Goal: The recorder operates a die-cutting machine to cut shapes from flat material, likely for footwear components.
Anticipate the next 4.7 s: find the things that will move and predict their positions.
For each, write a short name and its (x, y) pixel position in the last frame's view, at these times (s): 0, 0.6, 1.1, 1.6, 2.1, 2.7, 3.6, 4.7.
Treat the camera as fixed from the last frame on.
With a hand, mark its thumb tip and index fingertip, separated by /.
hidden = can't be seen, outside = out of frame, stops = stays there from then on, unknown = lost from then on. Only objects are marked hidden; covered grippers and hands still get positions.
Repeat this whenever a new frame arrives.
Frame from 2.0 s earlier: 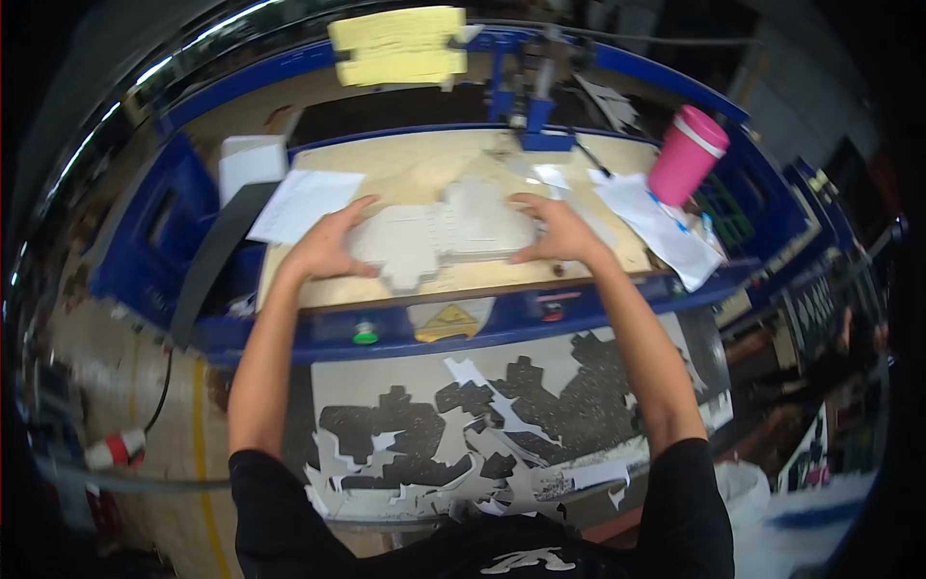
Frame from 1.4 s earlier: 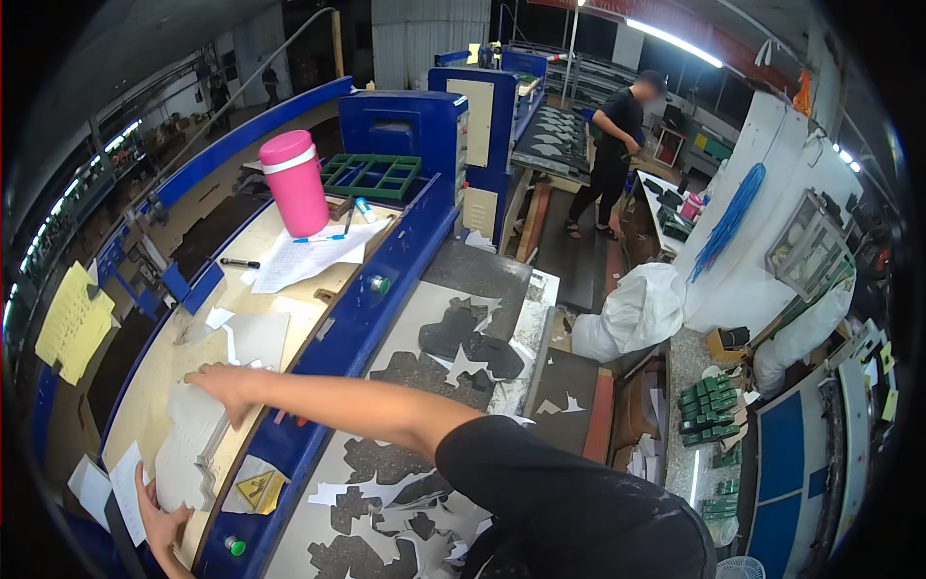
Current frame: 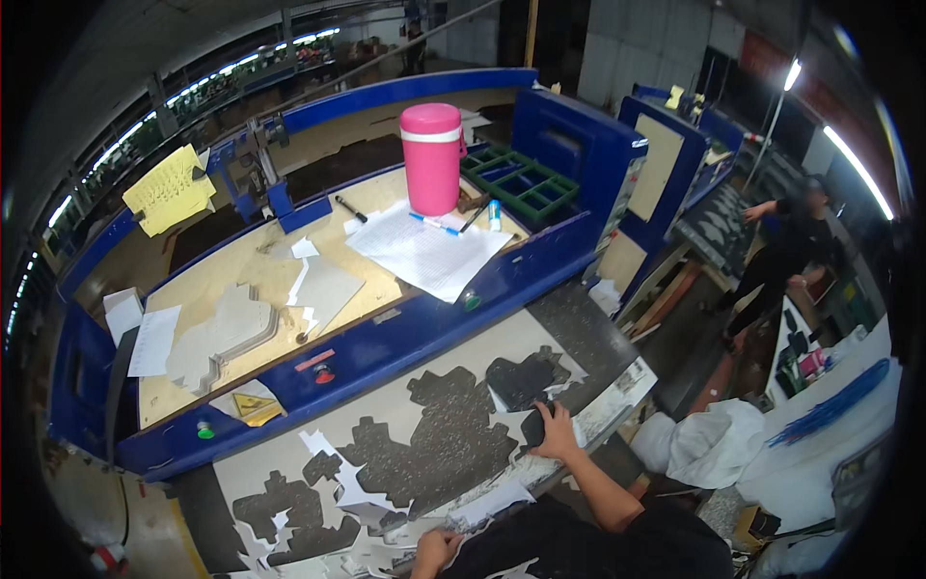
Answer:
green cutting die with red foam: (527, 400) (528, 383) (517, 360) (531, 373) (560, 406) (551, 395) (508, 437) (490, 426)
left hand: (466, 545)/(457, 534) (467, 535)/(461, 536) (473, 547)/(467, 548) (469, 472)/(445, 460) (539, 440)/(534, 385) (532, 417)/(541, 374) (510, 442)/(491, 432) (496, 451)/(476, 417)
right hand: (529, 449)/(538, 400) (527, 430)/(543, 397) (518, 400)/(535, 375) (535, 408)/(550, 386) (602, 421)/(591, 405) (586, 402)/(561, 404) (568, 404)/(565, 394) (591, 438)/(596, 420)

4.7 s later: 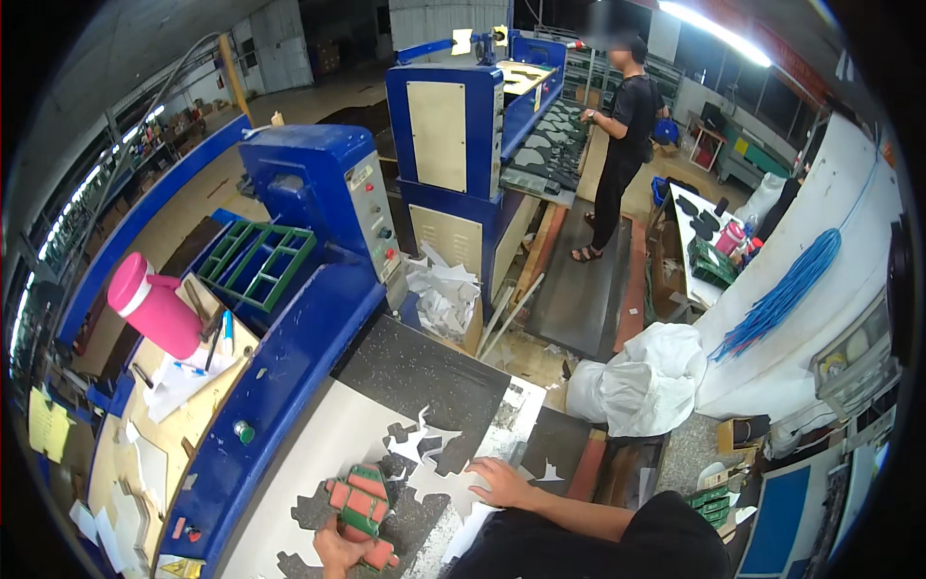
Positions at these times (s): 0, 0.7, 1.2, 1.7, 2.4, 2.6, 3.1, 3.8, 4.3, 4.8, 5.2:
green cutting die with red foam: (359, 518) (338, 449) (341, 442) (345, 434) (342, 435) (340, 437) (336, 432) (321, 476) (278, 523) (265, 537) (236, 576)
left hand: (375, 540)/(343, 515) (355, 456)/(318, 456) (353, 495)/(314, 477) (367, 484)/(323, 477) (363, 481)/(325, 483) (366, 479)/(331, 488) (373, 468)/(327, 481) (330, 499)/(284, 492) outside outside outside
right hand: (469, 487)/(464, 468) (390, 444)/(365, 414) (370, 431)/(338, 393) (387, 430)/(382, 411) (382, 428)/(377, 387) (376, 431)/(365, 385) (371, 426)/(355, 381) (410, 450)/(388, 401) (350, 557)/(338, 532) (300, 557)/(283, 524) outside/(273, 565)

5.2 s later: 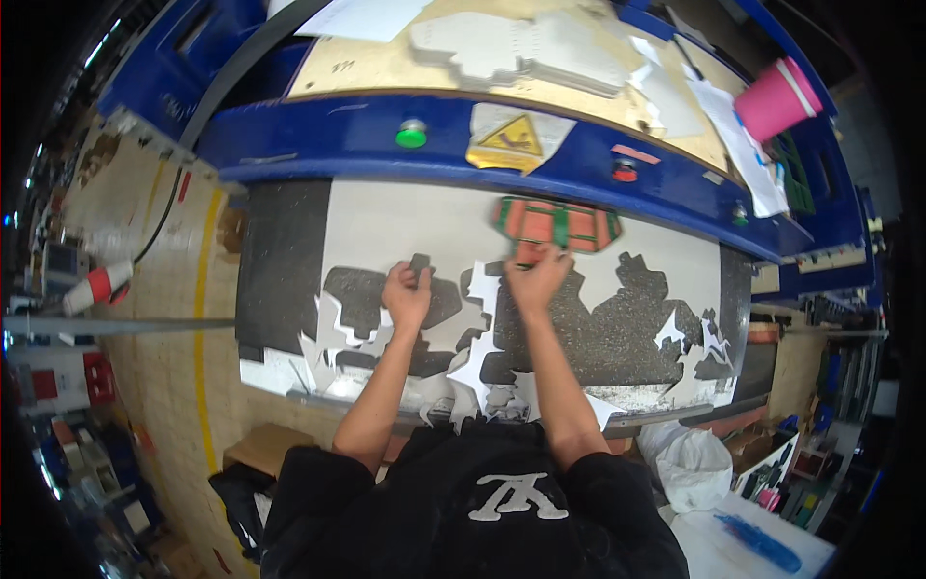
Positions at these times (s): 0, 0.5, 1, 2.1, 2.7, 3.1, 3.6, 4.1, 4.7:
green cutting die with red foam: (558, 226) (590, 238) (590, 238) (529, 284) (401, 260) (398, 277) (403, 277) (394, 259) (404, 281)
large grey sheet with cutouts: (485, 239) (562, 253) (550, 258) (502, 282) stops
left hand: (426, 271)/(408, 264) (437, 247)/(433, 256) (412, 275)/(406, 290) (526, 323)/(535, 261) (402, 286)/(392, 237) (361, 323)/(321, 293) (375, 317)/(339, 293) (374, 319)/(331, 247) (374, 335)/(327, 271)
right hand: (512, 260)/(540, 249) (599, 270)/(625, 270) (579, 291)/(586, 291) (563, 351)/(589, 325) (569, 329)/(585, 302) (516, 353)/(514, 338) (583, 372)/(596, 375) (461, 315)/(490, 275) (430, 322)/(450, 303)

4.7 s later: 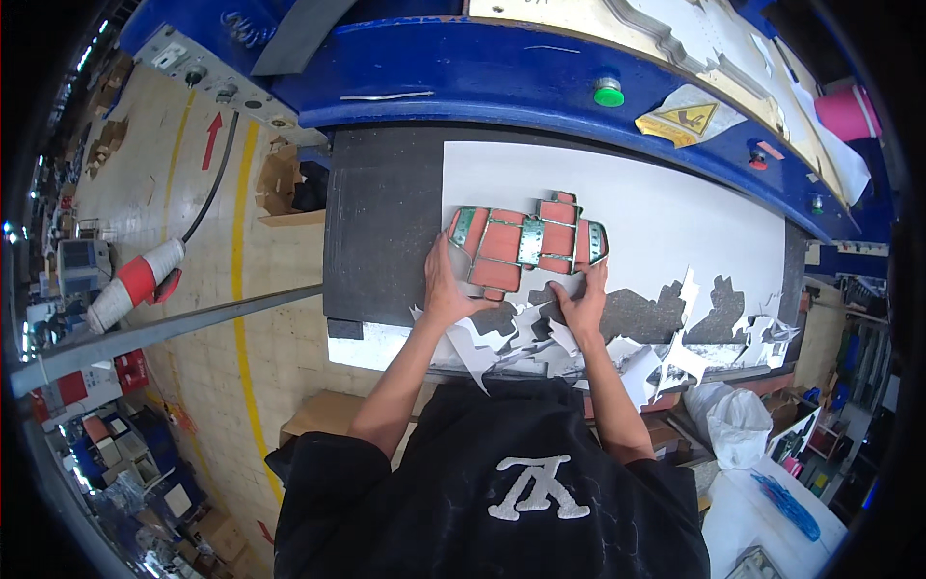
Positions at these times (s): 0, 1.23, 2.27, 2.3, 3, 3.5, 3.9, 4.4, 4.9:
green cutting die with red foam: (530, 242) (534, 202) (527, 207) (530, 206) (529, 217) (523, 217) (519, 215) stops
large grey sheet with cutouts: (629, 253) (629, 237) (631, 219) stops
left hand: (496, 302)/(442, 232) (481, 266)/(451, 238) (498, 263)/(445, 185) (500, 263)/(447, 179) (489, 268)/(454, 203) (484, 269)/(463, 218) stops
right hand: (553, 284)/(577, 266) (560, 258)/(595, 229) (554, 250)/(584, 219) (553, 245)/(583, 214) (554, 257)/(576, 255) (557, 260)/(573, 255) (558, 257)/(582, 250) stops

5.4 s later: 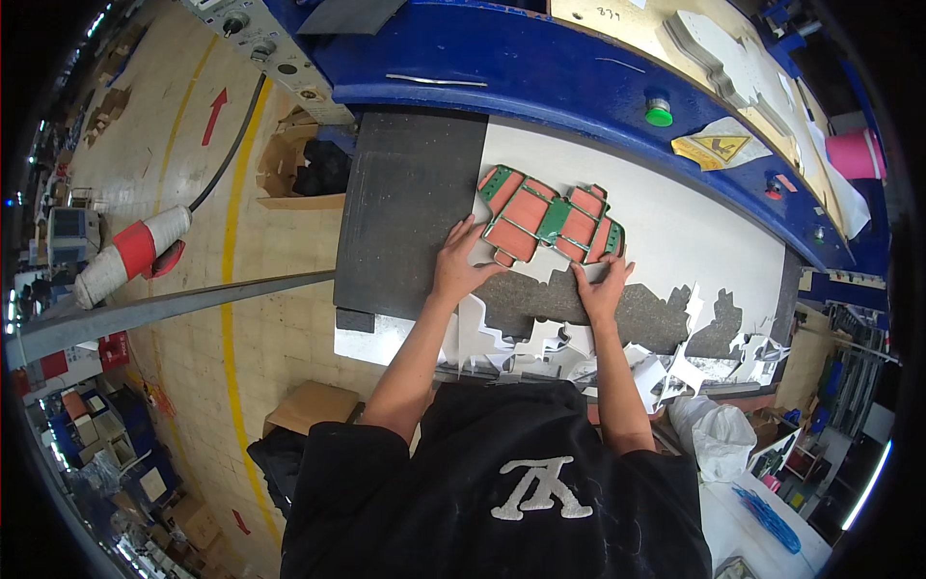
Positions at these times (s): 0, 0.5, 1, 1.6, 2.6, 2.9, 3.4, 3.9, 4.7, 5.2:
green cutting die with red foam: (553, 220) (554, 226) (541, 226) (540, 207) (568, 203) (623, 172) stops
dark sliding cutting table: (569, 268) (569, 268) (569, 268) (569, 268) (569, 268) (569, 268) (584, 214) (593, 191) (598, 183) (587, 223)
left hand: (504, 267)/(484, 223) (501, 266)/(481, 222) (503, 269)/(483, 222) (504, 266)/(485, 220) (502, 259)/(483, 213) (514, 324)/(506, 296) (509, 313)/(504, 290) (520, 261)/(519, 238) (513, 259)/(512, 237) (524, 296)/(513, 284)
right hand: (574, 267)/(602, 257) (572, 265)/(600, 256) (575, 262)/(602, 254) (577, 262)/(604, 252) (574, 257)/(602, 245) (586, 262)/(626, 232) (611, 184)/(623, 181) (593, 229)/(603, 227) (586, 272)/(596, 253) (592, 317)/(599, 299)

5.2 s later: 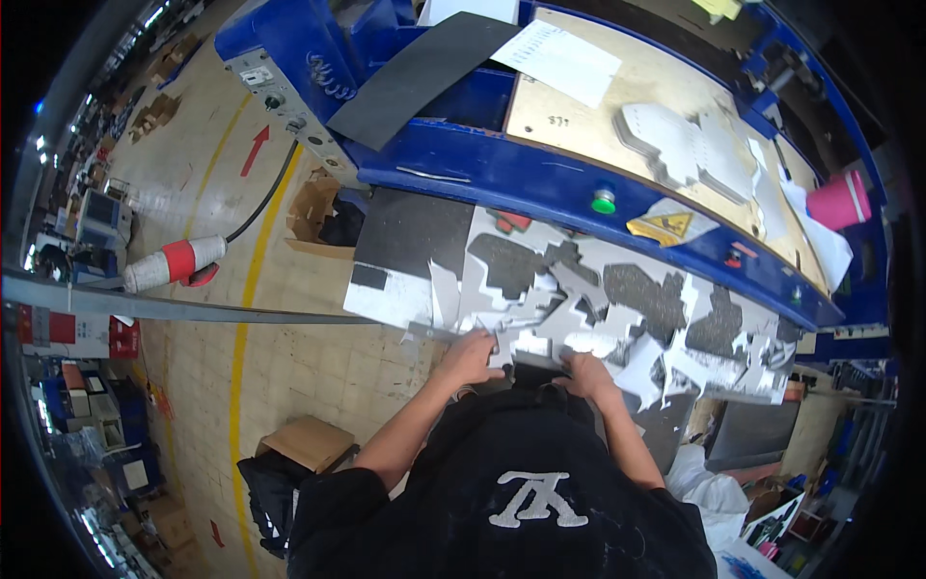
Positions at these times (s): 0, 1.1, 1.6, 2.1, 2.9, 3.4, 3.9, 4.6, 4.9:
green cutting die with red foam: (509, 221) (556, 290) (655, 315) (651, 305) (629, 299) (631, 299) (624, 292) stops
dark sliding cutting table: (572, 289) (565, 338) stops
thin grey tabbed cutout: hidden (506, 280) (525, 288) (422, 257) (428, 263) stops
left hand: (498, 347)/(489, 337) (475, 282)/(463, 266) (508, 269)/(488, 253) (429, 279)/(395, 247) (587, 311)/(591, 262) (598, 342)/(580, 280) (598, 323)/(572, 275) (591, 320)/(579, 297) (590, 319)/(580, 295)
right hand: (559, 369)/(567, 354) (538, 280)/(563, 232) (649, 298)/(686, 261) (708, 297)/(696, 303) (645, 340)/(678, 306) (650, 339)/(661, 336) (648, 334)/(670, 314) stops

